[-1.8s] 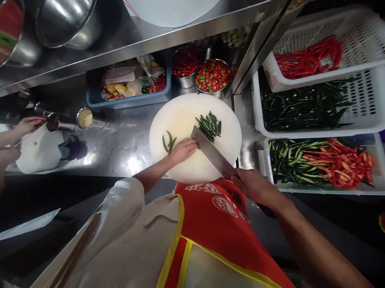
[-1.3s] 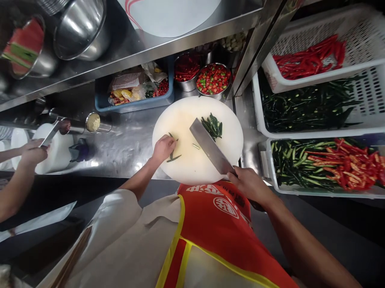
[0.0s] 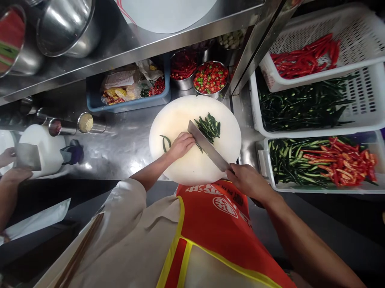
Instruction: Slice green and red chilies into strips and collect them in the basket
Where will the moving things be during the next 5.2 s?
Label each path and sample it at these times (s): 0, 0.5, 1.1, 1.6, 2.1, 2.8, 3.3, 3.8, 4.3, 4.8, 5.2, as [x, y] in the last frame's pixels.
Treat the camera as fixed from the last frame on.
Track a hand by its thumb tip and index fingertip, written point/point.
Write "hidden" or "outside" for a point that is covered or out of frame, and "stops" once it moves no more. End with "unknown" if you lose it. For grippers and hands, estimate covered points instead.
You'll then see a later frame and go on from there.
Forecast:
steel cleaver: [214, 152] [201, 144] [211, 155] [212, 155] [213, 157] [209, 161] [213, 159] [206, 155] [216, 158] stops
green chili: [167, 138] [167, 138] [177, 139] [195, 149] [196, 149] hidden hidden hidden hidden hidden hidden
green chili: [164, 145] [164, 145] [164, 145] [164, 145] [164, 145] [164, 151] [193, 154] [194, 151] [196, 153] [194, 151] [194, 150]
left hand: [195, 143]/[196, 143] [196, 143]/[197, 144] [175, 139]/[179, 138] [196, 153]/[195, 148] [196, 151]/[195, 150] [163, 150]/[169, 148] [194, 155]/[197, 154] [195, 154]/[196, 155] [194, 155]/[197, 154] [192, 153]/[194, 152] [192, 152]/[193, 152]
right hand: [227, 170]/[230, 176] [215, 158]/[216, 162] [222, 172]/[225, 179] [225, 173]/[229, 181] [225, 175]/[230, 182] [223, 178]/[226, 185] [224, 177]/[228, 184] [220, 172]/[222, 177] [229, 175]/[231, 179] [228, 178]/[231, 184] [225, 177]/[229, 182]

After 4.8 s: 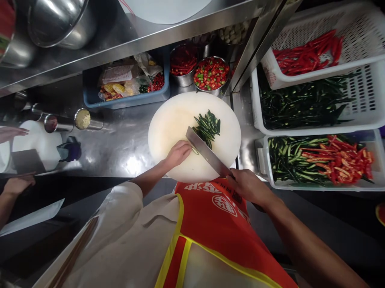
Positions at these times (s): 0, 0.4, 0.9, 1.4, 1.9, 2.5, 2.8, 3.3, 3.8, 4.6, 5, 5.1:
steel cleaver: [214, 158] [213, 157] [207, 153] [211, 156] [212, 160] [241, 142] [228, 145] [216, 162] [307, 199] [382, 213] outside outside
pile of green chili strips: [208, 127] [208, 127] [208, 127] [208, 127] [208, 127] [207, 131] [210, 131] [208, 140] [323, 172] [304, 158] [308, 156] [308, 156]
green chili: hidden hidden [172, 155] [194, 156] [194, 149] hidden hidden hidden hidden hidden hidden hidden
left hand: [191, 151]/[193, 149] [192, 149]/[193, 150] [172, 149]/[173, 148] [192, 156]/[194, 155] [193, 155]/[196, 154] [196, 133]/[195, 133] [217, 132]/[207, 116] [212, 135]/[207, 129] [325, 168]/[325, 158] [314, 177]/[314, 159] [346, 180]/[356, 159] [350, 171]/[358, 151]
right hand: [227, 176]/[230, 182] [225, 175]/[228, 180] [220, 171]/[222, 177] [223, 174]/[226, 179] [223, 177]/[225, 182] [242, 158]/[246, 164] [231, 163]/[235, 166] [220, 180]/[222, 181] [297, 220]/[299, 229] [375, 236]/[374, 246] [382, 257]/[375, 265] [384, 261]/[376, 269]

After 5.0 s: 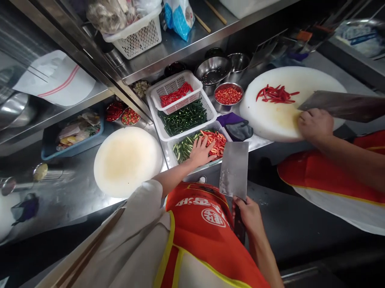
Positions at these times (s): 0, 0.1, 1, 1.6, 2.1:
steel cleaver: [235, 178] [238, 181] [234, 181] [228, 175] [226, 174]
left hand: [216, 156]/[215, 142] [216, 150]/[215, 137] [208, 152]/[210, 147] [197, 158]/[198, 152] [191, 162]/[190, 162]

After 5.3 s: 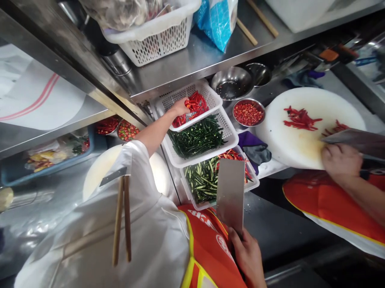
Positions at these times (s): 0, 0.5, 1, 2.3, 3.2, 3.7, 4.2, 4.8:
steel cleaver: [230, 203] [226, 209] [202, 206] [219, 201] [189, 214] [163, 203] [165, 207] [165, 198]
handful of red chilies: [188, 109] [175, 117] [129, 173] hidden [132, 169] stops
handful of red chilies: hidden hidden hidden [196, 107] [117, 183] [108, 190] stops
red chili: hidden hidden hidden hidden hidden [141, 180] [152, 195] [151, 181]
left hand: [190, 114]/[191, 103] [180, 124]/[183, 110] [133, 181]/[127, 165] [204, 110]/[202, 104] [119, 189]/[121, 181] [137, 187]/[143, 184] [149, 199]/[153, 198] [142, 192]/[147, 190]
right hand: [230, 228]/[228, 236] [228, 238]/[224, 240] [214, 229]/[212, 235] [222, 224]/[217, 231] [198, 236]/[201, 240] [171, 223]/[171, 220] [178, 230]/[180, 224] [177, 217]/[181, 213]

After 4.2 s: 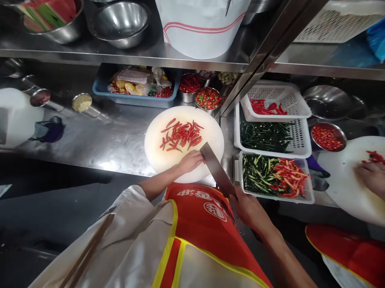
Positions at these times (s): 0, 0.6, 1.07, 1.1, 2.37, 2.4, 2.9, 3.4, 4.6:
steel cleaver: [220, 173] [221, 167] [220, 179] [219, 179] [211, 162] [211, 162] [216, 175] [219, 167] [217, 172]
red chili: [202, 160] [208, 148] [208, 148] [208, 148] [208, 148] [208, 148] [208, 148] hidden hidden
red chili: hidden hidden [195, 136] [196, 136] [199, 154] [199, 154] hidden hidden hidden
red chili: hidden hidden hidden hidden hidden hidden [190, 136] [199, 159] [194, 154]
left hand: [203, 161]/[204, 162] [200, 151]/[202, 153] [194, 140]/[196, 139] [193, 141]/[196, 138] [200, 158]/[201, 160] [200, 158]/[201, 160] [190, 138]/[192, 139] [199, 159]/[199, 162] [192, 138]/[196, 138]
right hand: [232, 196]/[230, 193] [231, 186]/[231, 186] [235, 201]/[233, 199] [234, 200]/[232, 199] [223, 181]/[224, 180] [223, 180]/[223, 180] [229, 193]/[230, 196] [229, 185]/[230, 186] [230, 192]/[230, 194]

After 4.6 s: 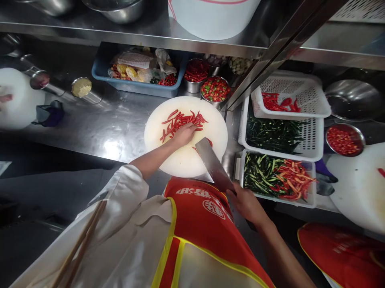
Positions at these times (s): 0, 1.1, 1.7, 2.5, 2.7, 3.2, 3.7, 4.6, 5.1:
steel cleaver: [217, 169] [218, 167] [217, 168] [215, 163] [218, 167] [219, 159] [215, 168] [215, 166] [219, 158]
red chili: [197, 128] [199, 150] hidden hidden hidden hidden hidden hidden hidden
red chili: hidden hidden [198, 125] [198, 151] [198, 150] [201, 149] hidden hidden hidden
red chili: hidden hidden hidden hidden hidden hidden [197, 124] [197, 153] [200, 148]
left hand: [194, 132]/[198, 132] [199, 153]/[200, 154] [197, 130]/[200, 130] [198, 153]/[199, 154] [198, 153]/[199, 154] [198, 143]/[198, 146] [196, 129]/[197, 129] [198, 155]/[198, 156] [198, 146]/[197, 149]
right hand: [228, 190]/[228, 192] [229, 185]/[230, 186] [228, 188]/[229, 190] [225, 183]/[226, 186] [230, 187]/[230, 189] [225, 177]/[226, 179] [223, 187]/[223, 190] [230, 190]/[230, 190] [226, 178]/[227, 180]

